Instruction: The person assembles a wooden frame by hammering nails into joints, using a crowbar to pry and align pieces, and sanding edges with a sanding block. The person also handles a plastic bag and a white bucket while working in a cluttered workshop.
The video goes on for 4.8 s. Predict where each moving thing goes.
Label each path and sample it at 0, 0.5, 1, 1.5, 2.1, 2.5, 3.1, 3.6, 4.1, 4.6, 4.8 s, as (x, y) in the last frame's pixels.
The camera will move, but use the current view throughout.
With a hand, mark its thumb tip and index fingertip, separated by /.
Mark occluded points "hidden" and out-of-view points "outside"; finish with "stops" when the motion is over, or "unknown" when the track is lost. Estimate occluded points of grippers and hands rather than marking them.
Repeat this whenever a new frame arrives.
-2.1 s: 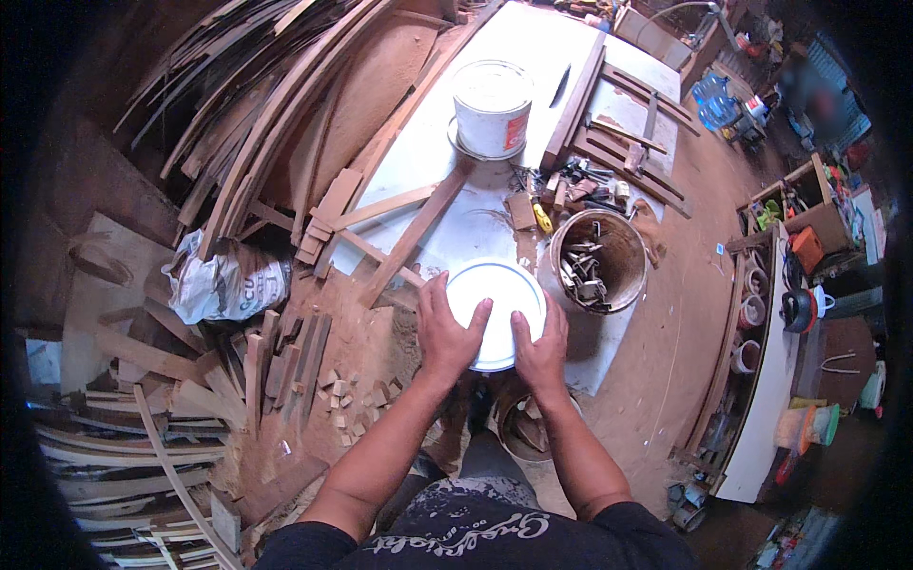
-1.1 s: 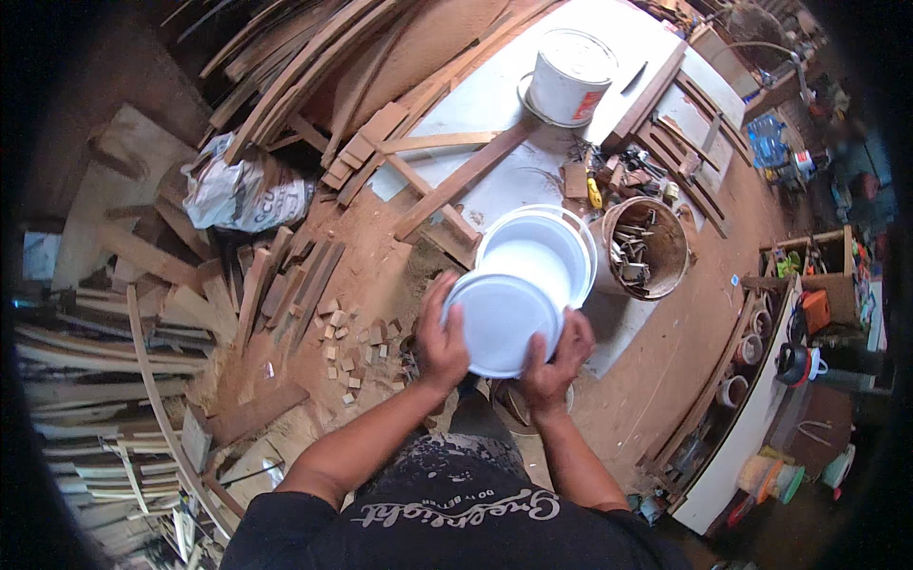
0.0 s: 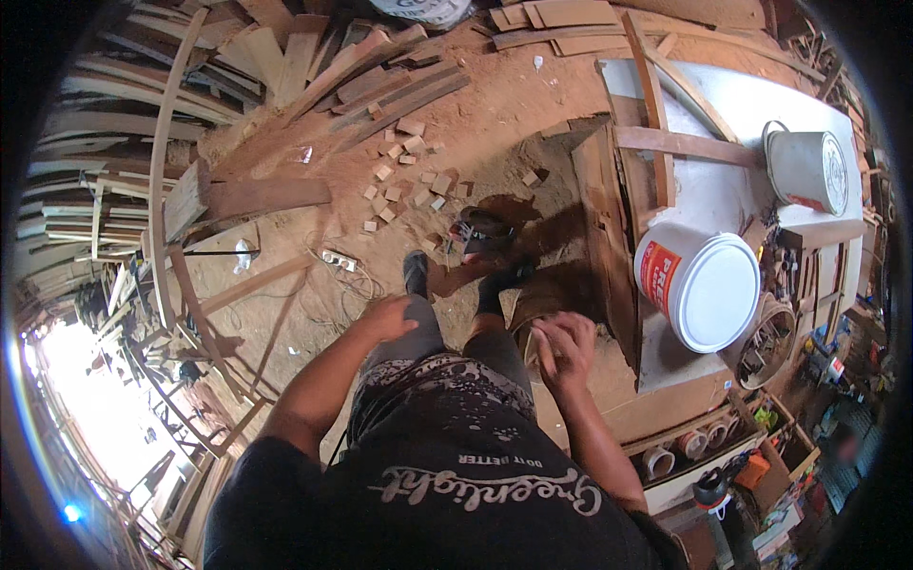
short dark wood strip: hidden hidden (564, 192) (499, 150) (317, 149) (280, 155) (338, 174) (324, 172) (461, 52) hidden hidden
left hand: (420, 325)/(413, 301) (410, 332)/(402, 304) (405, 286)/(396, 267) (410, 289)/(402, 276) (313, 141)/(320, 140) (278, 141)/(283, 133) (325, 155)/(326, 149) (326, 161)/(327, 162) (346, 130)/(349, 130) (428, 20)/(422, 29) (447, 3)/(440, 3)
right hand: (539, 332)/(542, 322) (515, 267)/(517, 269) (552, 186)/(554, 190) (498, 158)/(501, 156) (334, 139)/(345, 118) (292, 138)/(301, 117) (336, 155)/(348, 139) (326, 169)/(332, 160) (468, 24)/(459, 25) outside outside

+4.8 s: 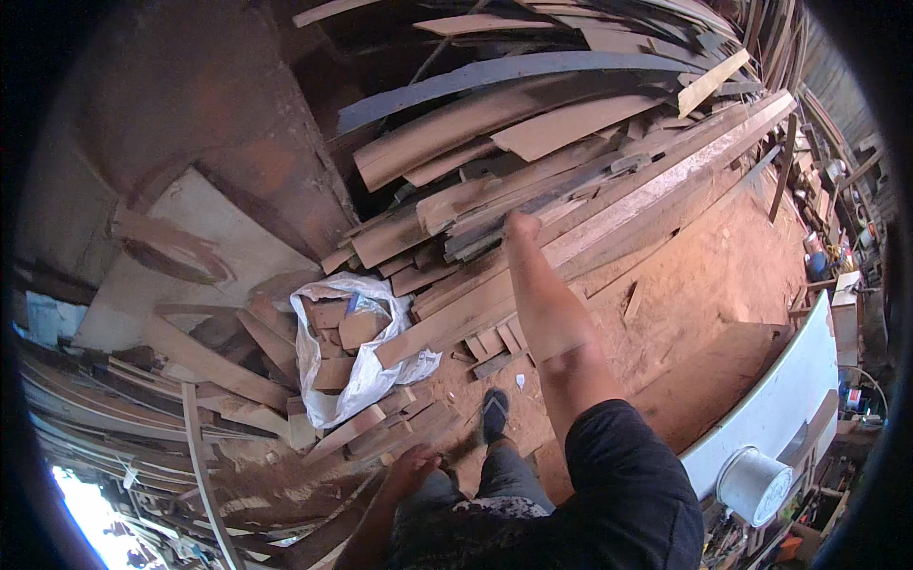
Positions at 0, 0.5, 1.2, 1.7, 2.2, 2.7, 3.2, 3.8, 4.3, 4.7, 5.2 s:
long dark wood strip: (535, 208) (554, 224) hidden hidden hidden (581, 215) stops
thin light wooden stick: hidden hidden (583, 179) (583, 179) (583, 179) (527, 221) (536, 207) (559, 254) (592, 259) (306, 421) (198, 427)
narrow brown wood slat: hidden hidden hidden hidden hidden hidden hidden (464, 221) (438, 245) stops
left hand: (439, 458)/(430, 440) (489, 324)/(478, 304) (476, 310)/(465, 303) (465, 336)/(458, 328) (460, 269)/(457, 256) (452, 318)/(447, 300) (456, 281)/(450, 267) (463, 249)/(464, 239) (473, 317)/(468, 284) (412, 367)/(417, 355) (245, 330)/(249, 311)
right hand: (528, 200)/(526, 203) (535, 258)/(521, 257) (500, 209)/(497, 219) (502, 207)/(496, 212) (442, 289)/(431, 288) (514, 239)/(513, 242) (464, 280)/(462, 283) (495, 295)/(498, 299) (502, 314)/(498, 320) (491, 354)/(489, 329) (464, 328)/(460, 302)

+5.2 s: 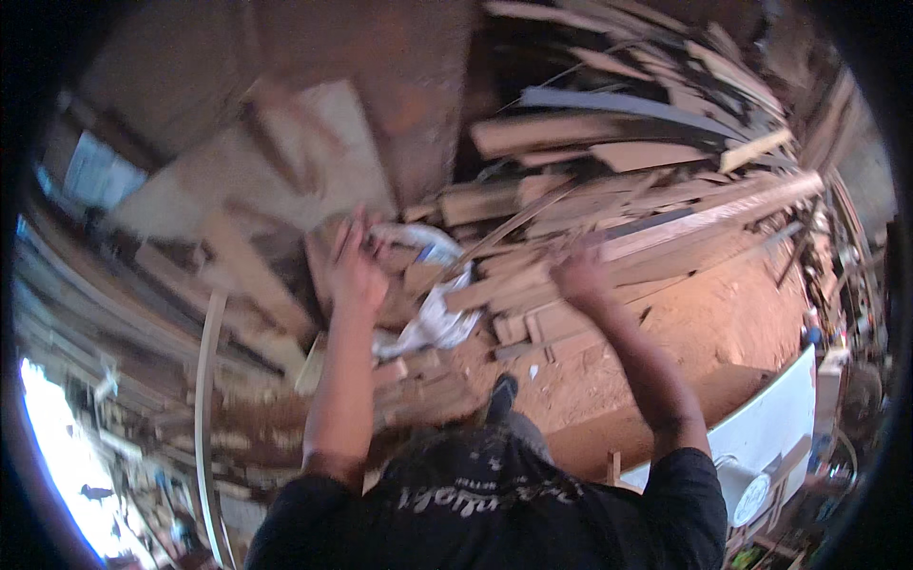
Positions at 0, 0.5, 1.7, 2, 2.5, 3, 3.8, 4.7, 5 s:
thin light wooden stick: (392, 254) (341, 355) outside (506, 551) outside outside outside outside outside
left hand: (361, 225)/(366, 211) (331, 258)/(338, 234) (396, 392)/(401, 391) (409, 371)/(411, 371) (561, 545)/(571, 517) outside outside stops
right hand: (546, 279)/(544, 258) (453, 326)/(449, 336) (449, 515)/(455, 513) (452, 517)/(455, 512) outside outside outside outside outside

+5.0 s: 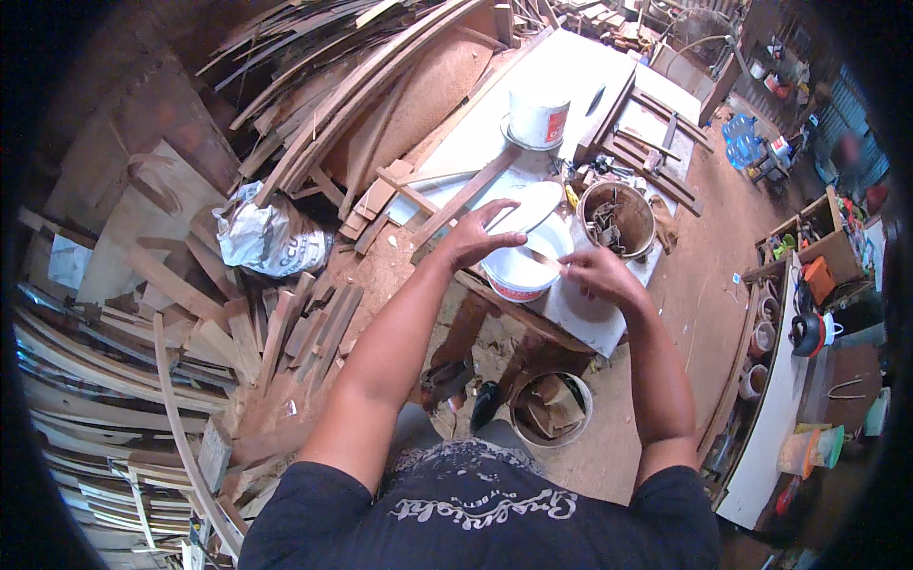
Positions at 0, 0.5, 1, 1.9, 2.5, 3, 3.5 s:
white round bucket lid: (525, 209) (529, 240) (486, 313) hidden hidden hidden hidden
thin light wooden stick: (564, 269) (615, 364) (493, 394) outside outside outside outside
left hand: (525, 242)/(514, 206) (543, 292)/(537, 234) (442, 452)/(418, 421) outside outside outside outside
right hand: (563, 273)/(560, 267) (635, 336)/(618, 324) (500, 374)/(468, 377) outside outside outside outside

